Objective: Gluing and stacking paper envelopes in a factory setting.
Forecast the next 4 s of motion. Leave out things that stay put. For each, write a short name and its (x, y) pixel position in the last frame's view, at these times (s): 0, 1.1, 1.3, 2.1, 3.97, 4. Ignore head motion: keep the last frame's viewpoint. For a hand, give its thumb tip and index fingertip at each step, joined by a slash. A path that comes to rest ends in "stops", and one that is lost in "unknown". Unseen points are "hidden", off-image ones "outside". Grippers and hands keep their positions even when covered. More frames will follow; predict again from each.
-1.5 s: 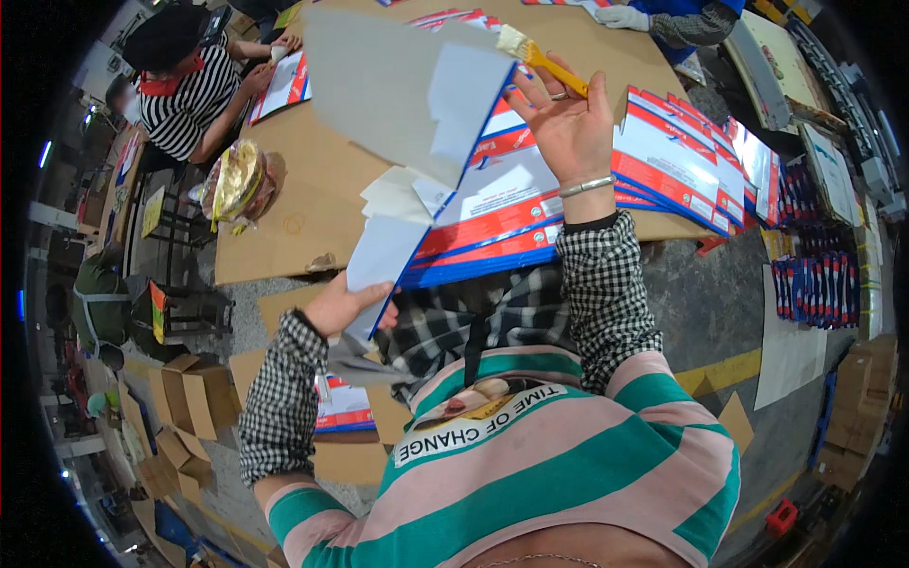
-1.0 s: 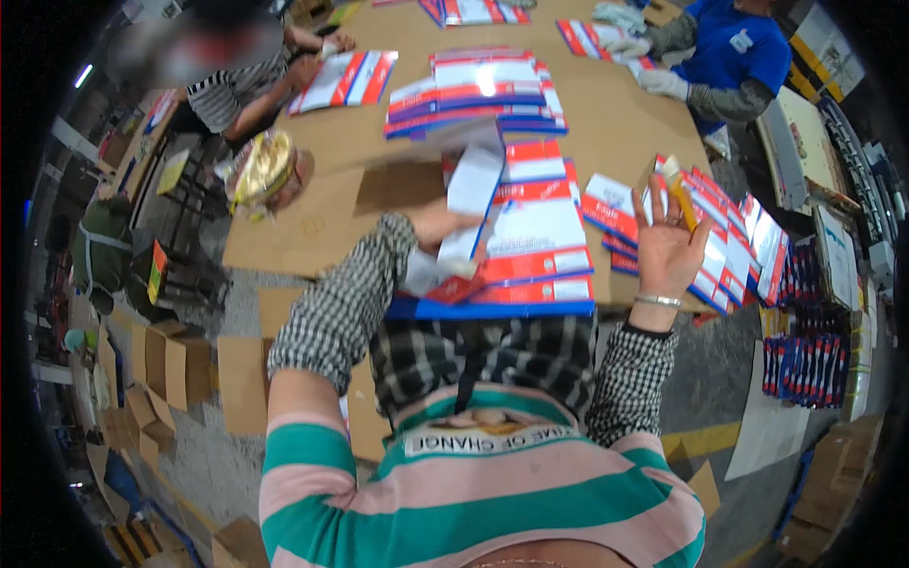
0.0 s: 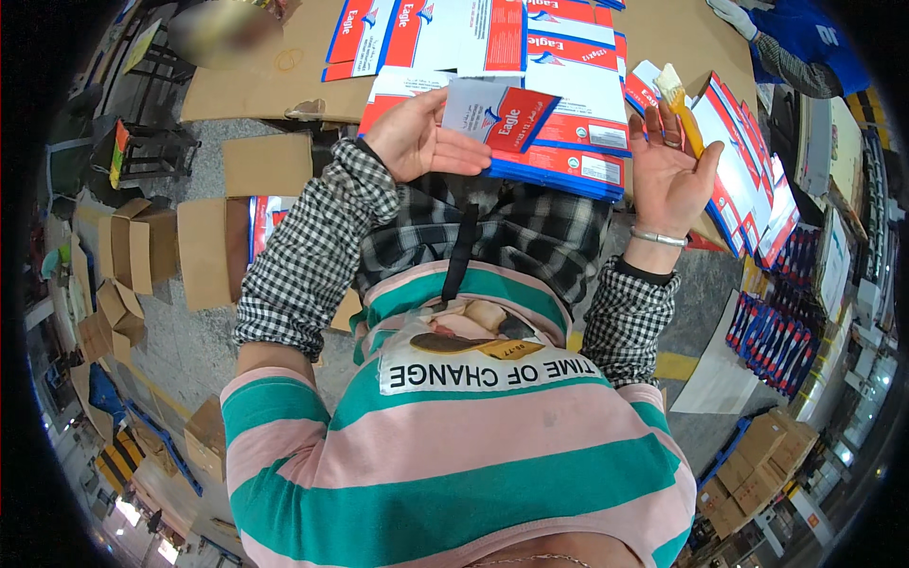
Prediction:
red, white and blue Eagle paper envelope: (462, 60) (522, 134) (523, 134) (523, 133) (482, 53) (483, 52)
yellow-handled glue brush: (685, 116) (622, 242) (589, 245) (592, 236) outside outside
left hand: (449, 85)/(481, 124) (501, 171)/(514, 169) (504, 169)/(516, 168) (510, 171)/(523, 168) (541, 187)/(545, 177) (545, 184)/(549, 172)
right hand: (722, 151)/(686, 109) (628, 251)/(623, 244) (596, 260)/(595, 250) (617, 254)/(601, 231) outside outside

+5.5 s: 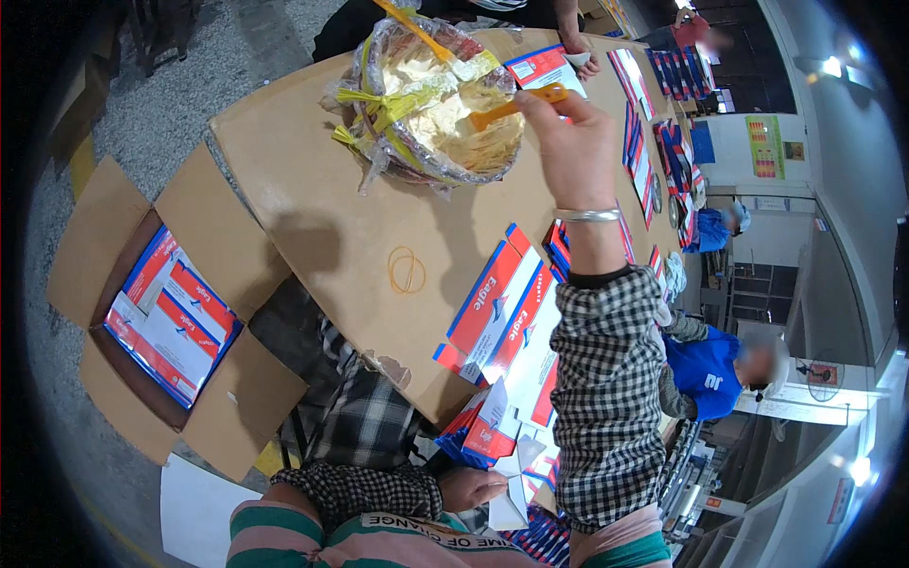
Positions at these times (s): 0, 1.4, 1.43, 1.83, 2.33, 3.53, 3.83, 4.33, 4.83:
red, white and blue Eagle paper envelope: (523, 362) (507, 349) (505, 351) (514, 377) (516, 433) (529, 403) (525, 417) (520, 444) (523, 447)
yellow-handled glue brush: (508, 109) (636, 172) (646, 180) (684, 439) (549, 536) (601, 523) (560, 532) (546, 537) (545, 541)
left hand: (502, 491)/(505, 484) (492, 476)/(494, 469) (489, 474)/(491, 468) (478, 463)/(494, 451) (490, 472)/(493, 465) (489, 470)/(502, 457) (488, 470)/(507, 455) (496, 477)/(515, 461) (502, 476)/(521, 460)
right hand: (520, 98)/(522, 103) (677, 191)/(662, 185) (683, 202)/(668, 197) (711, 459)/(707, 449) (570, 539)/(562, 534) (626, 533)/(622, 526) (583, 535)/(576, 530) (553, 537)/(551, 534) (551, 541)/(549, 539)

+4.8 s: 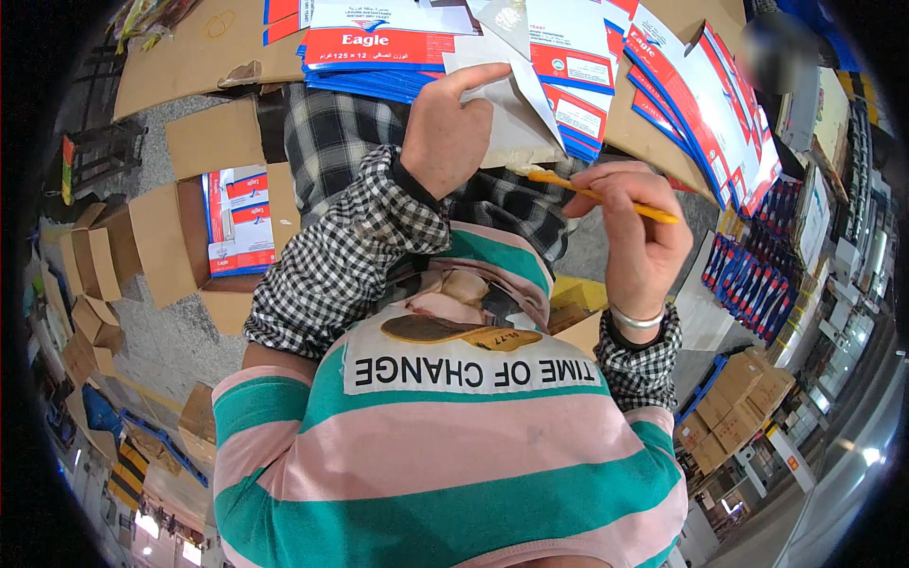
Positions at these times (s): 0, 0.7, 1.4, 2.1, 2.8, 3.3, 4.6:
red, white and blue Eagle paper envelope: (480, 45) outside outside (480, 5) (491, 41) (498, 53) outside
yellow-handled glue brush: (592, 195) (600, 190) (617, 176) (614, 193) (599, 196) (590, 206) (649, 194)
left hand: (484, 104)/(507, 71) (507, 109)/(524, 83) (502, 113)/(495, 90) (495, 90)/(504, 78) (497, 88)/(508, 69) (500, 95)/(509, 79) (493, 130)/(462, 87)
right hand: (607, 192)/(599, 188) (614, 187)/(598, 190) (637, 166)/(623, 166) (624, 195)/(620, 187) (607, 198)/(607, 189) (603, 208)/(604, 203) (683, 197)/(662, 194)

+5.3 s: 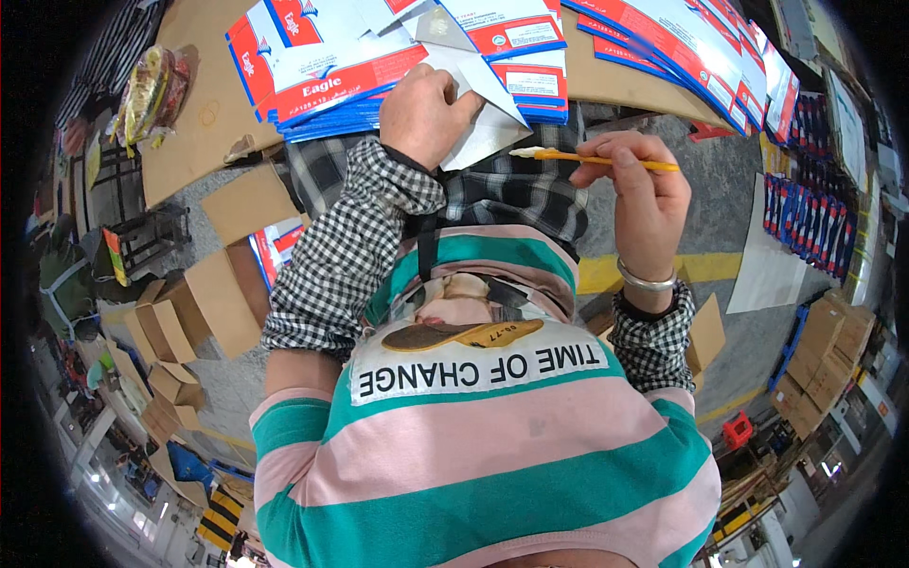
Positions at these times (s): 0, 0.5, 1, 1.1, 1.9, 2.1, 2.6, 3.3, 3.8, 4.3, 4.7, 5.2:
red, white and blue Eagle paper envelope: (412, 35) (426, 36) (435, 47) (435, 48) (438, 45) (439, 42) (437, 39) stops
yellow-handled glue brush: (594, 160) (583, 149) (569, 157) (570, 151) (576, 149) (574, 150) (573, 148) (592, 167) (580, 159) (574, 150) (574, 154) (584, 153)
left hand: (477, 98)/(444, 103) (488, 99)/(447, 105) (510, 93)/(454, 96) (512, 93)/(455, 99) (516, 88)/(459, 91) (516, 88)/(462, 91) (516, 86)/(456, 93) stops
right hand: (618, 152)/(604, 149) (608, 140)/(595, 133) (584, 154)/(572, 146) (582, 151)/(572, 142) (583, 145)/(576, 143) (583, 147)/(572, 144) (582, 144)/(573, 141) (608, 175)/(589, 167) (585, 169)/(573, 161) (584, 156)/(572, 150) (584, 157)/(569, 153) (592, 153)/(577, 151)

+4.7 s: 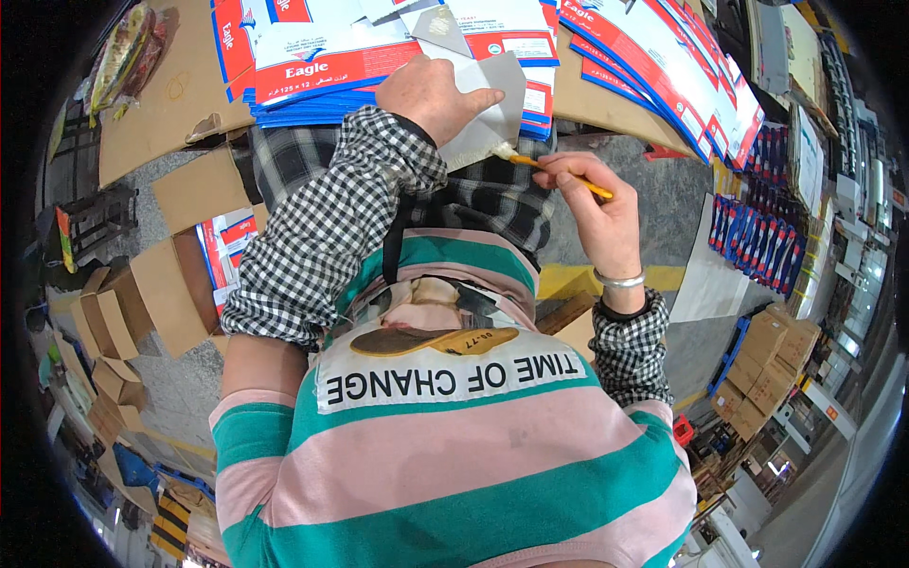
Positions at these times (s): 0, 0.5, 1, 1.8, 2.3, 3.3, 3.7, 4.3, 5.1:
yellow-handled glue brush: (554, 172) (566, 172) (557, 170) (566, 172) (558, 165) (555, 178) (569, 185) (561, 182) (564, 175)
right hand: (564, 176)/(549, 170) (573, 174)/(559, 170) (570, 171)/(556, 167) (572, 170)/(559, 165) (572, 164)/(555, 160) (567, 183)/(556, 179) (583, 208)/(570, 189) (567, 201)/(554, 183) (572, 193)/(558, 177)

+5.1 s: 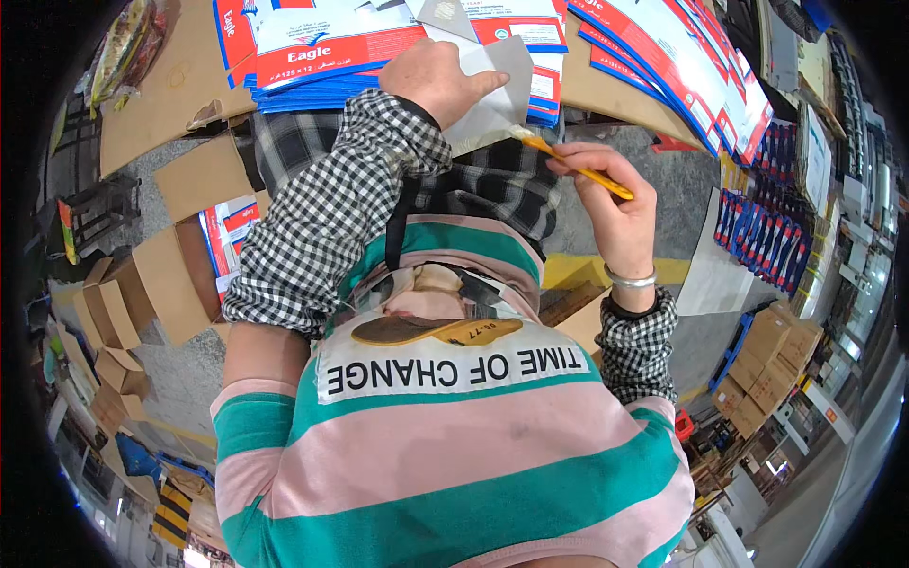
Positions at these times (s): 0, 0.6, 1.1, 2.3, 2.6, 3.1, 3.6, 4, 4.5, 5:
yellow-handled glue brush: (571, 163) (569, 167) (565, 165) (550, 164) (541, 165) (543, 168) (524, 176) (506, 179) (545, 163) (563, 170)
right hand: (579, 181)/(565, 164) (579, 183)/(563, 168) (578, 180)/(560, 165) (560, 185)/(544, 168) (555, 185)/(539, 172) (548, 186)/(535, 169) (531, 193)/(517, 178) (525, 191)/(504, 179) (555, 181)/(540, 165) (574, 192)/(557, 175)

